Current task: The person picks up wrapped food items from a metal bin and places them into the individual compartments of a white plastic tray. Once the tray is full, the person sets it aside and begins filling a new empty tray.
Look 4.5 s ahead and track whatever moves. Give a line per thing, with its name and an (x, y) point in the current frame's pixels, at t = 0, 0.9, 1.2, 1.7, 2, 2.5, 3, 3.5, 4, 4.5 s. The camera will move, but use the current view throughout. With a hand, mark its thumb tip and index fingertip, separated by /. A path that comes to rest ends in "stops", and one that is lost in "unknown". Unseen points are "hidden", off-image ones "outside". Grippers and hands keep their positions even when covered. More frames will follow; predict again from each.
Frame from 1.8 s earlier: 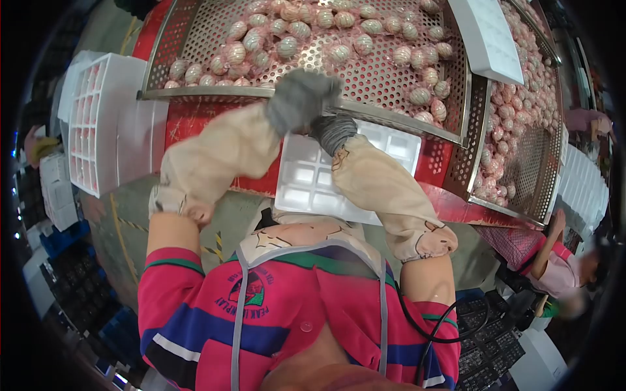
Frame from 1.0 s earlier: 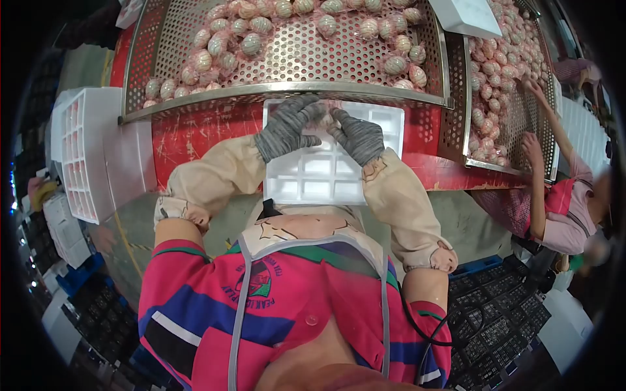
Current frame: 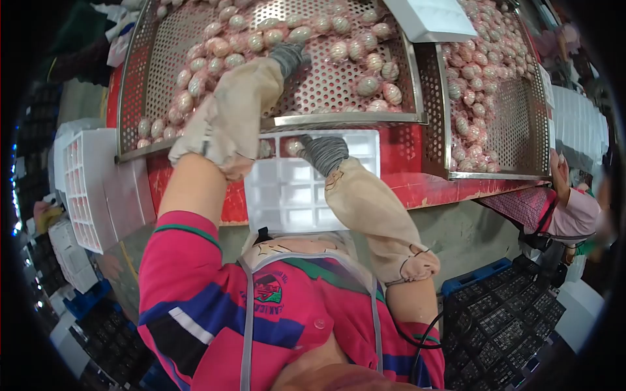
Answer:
wrapped egg: (305, 85) (329, 146) stops
wrapped egg: (368, 86) (368, 86) (368, 86) (374, 78) (379, 70) (367, 143) (362, 142) stops
wrapped egg: (339, 51) (339, 51) (339, 51) (339, 51) (339, 51) (339, 51) (339, 51) (347, 48) (364, 166) (365, 165)
left hand: (302, 56)/(306, 48) (319, 156)/(316, 139) (320, 146)/(319, 132) (381, 89)/(377, 78) (384, 88)/(383, 70) (356, 152)/(365, 141) (364, 136)/(364, 127) (356, 54)/(348, 36) (358, 174)/(357, 157) (354, 169)/(352, 165)
right hand: (301, 143)/(306, 137) (334, 153)/(340, 137) (333, 148)/(336, 135) (335, 144)/(338, 138) (372, 182)/(373, 171) (370, 156)/(377, 140) (365, 147)/(372, 135) (365, 148)/(369, 137) (379, 174)/(385, 158) (367, 173)/(375, 159)

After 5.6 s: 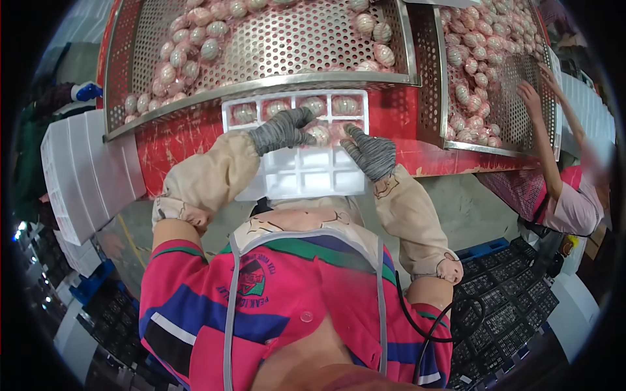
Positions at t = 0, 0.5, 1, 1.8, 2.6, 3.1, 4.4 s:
wrapped egg: hidden hidden hidden (269, 119) (282, 134) (277, 134) hidden
left hand: (312, 144)/(316, 123) (301, 141)/(304, 124) (270, 74)/(270, 66) (265, 123)/(267, 106) (276, 132)/(275, 126) (187, 44)/(175, 41) (223, 133)/(225, 123)
right hand: (346, 142)/(352, 125) (327, 144)/(329, 128) (323, 134)/(331, 126) (320, 136)/(327, 125) (278, 138)/(287, 125) (283, 137)/(287, 121) (251, 136)/(258, 128)

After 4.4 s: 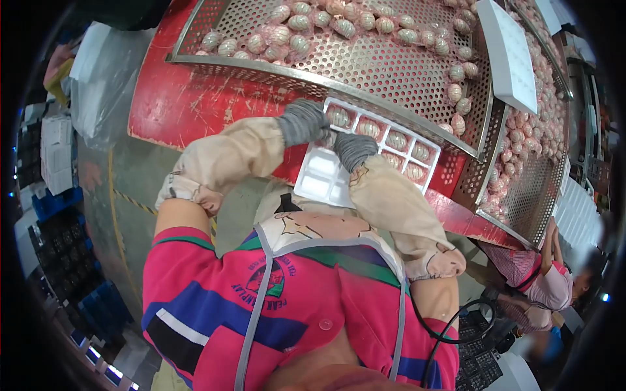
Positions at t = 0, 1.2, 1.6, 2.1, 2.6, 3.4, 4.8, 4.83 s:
wrapped egg: hidden hidden hidden hidden (345, 140) (352, 174) hidden hidden
left hand: (323, 126)/(327, 117) (310, 172)/(319, 156) (320, 151)/(327, 134) (332, 47)/(332, 38) (349, 144)/(353, 128) (343, 179)/(350, 164) (305, 209)/(301, 204) (311, 214)/(305, 208)
right hand: (338, 141)/(345, 137) (330, 176)/(338, 160) (328, 171)/(335, 161) (329, 175)/(338, 167) (347, 176)/(350, 166) (359, 186)/(370, 174) (398, 190)/(397, 182) (399, 197)/(398, 189)

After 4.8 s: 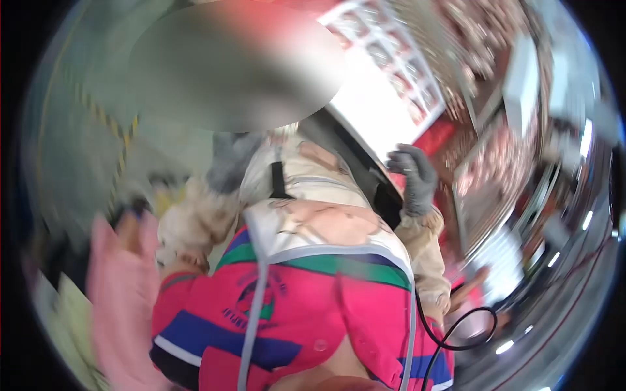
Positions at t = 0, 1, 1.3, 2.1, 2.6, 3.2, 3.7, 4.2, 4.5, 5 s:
left hand: (268, 131)/(263, 117) (388, 209)/(393, 198) (375, 172)/(380, 160) (420, 210)/(425, 203) (422, 212)/(426, 205) (413, 209)/(418, 202) (402, 245)/(405, 239) (394, 239)/(412, 238) (381, 203)/(411, 203) (409, 227)/(433, 225)
right hand: (402, 158)/(400, 147) (408, 214)/(405, 206) (364, 200)/(358, 196) (352, 212)/(348, 213) (445, 267)/(446, 265) (443, 272)/(445, 270) (351, 190)/(343, 180) (360, 188)/(359, 187) (360, 172)/(357, 171) (310, 187)/(308, 183)

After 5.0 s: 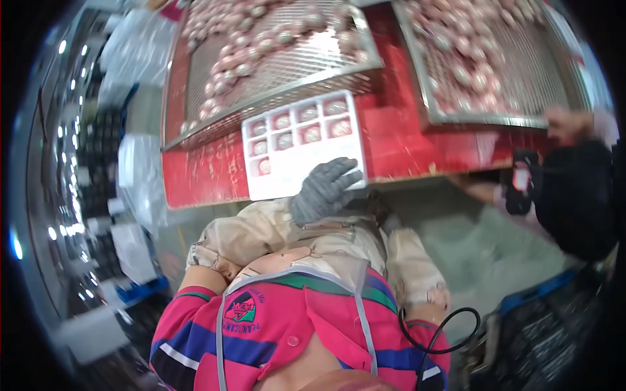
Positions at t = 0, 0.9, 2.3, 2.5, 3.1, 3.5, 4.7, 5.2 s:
left hand: (346, 191)/(358, 172) (212, 90)/(213, 82) (275, 153)/(270, 143) (275, 149)/(269, 141) (213, 136)/(214, 135) (217, 103)/(219, 98) (297, 172)/(296, 153) (302, 168)/(300, 157)
right hand: (378, 216)/(377, 214) (297, 221)/(305, 215) (284, 164)/(286, 155) (280, 160)/(281, 152) (279, 170)/(286, 161) (281, 163)/(292, 158) (311, 167)/(315, 152) (314, 166)/(321, 151)

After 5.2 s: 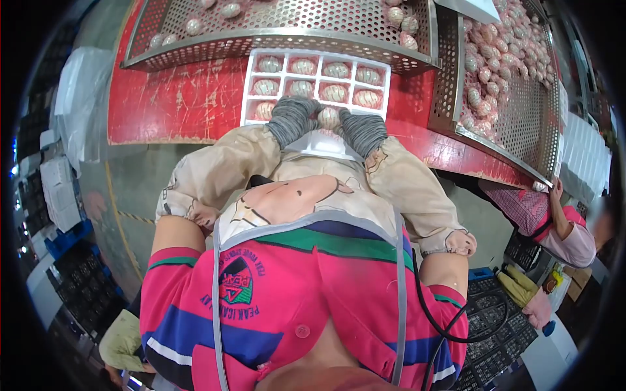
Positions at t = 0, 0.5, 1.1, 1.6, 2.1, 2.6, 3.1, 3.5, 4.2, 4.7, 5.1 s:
wrapped egg: (408, 42) (408, 42) (393, 76) (376, 115) (373, 119) (366, 121) stops
wrapped egg: hidden hidden hidden (377, 26) (377, 26) (377, 26) (392, 63) (403, 98) (363, 145) stops
left hand: (319, 124)/(318, 111) (316, 119)/(313, 113) (317, 114)/(315, 114) (346, 112)/(345, 92) (355, 128)/(365, 109) (350, 122)/(350, 116) (385, 29)/(386, 21) (393, 104)/(410, 95) (352, 144)/(348, 142) outside outside
right hand: (335, 127)/(344, 112) (344, 119)/(347, 117) (390, 29)/(397, 29) (395, 115)/(394, 119) (383, 128)/(394, 120) (373, 126)/(377, 121) (368, 123)/(375, 118) (396, 145)/(400, 139) (365, 153)/(373, 145) stops

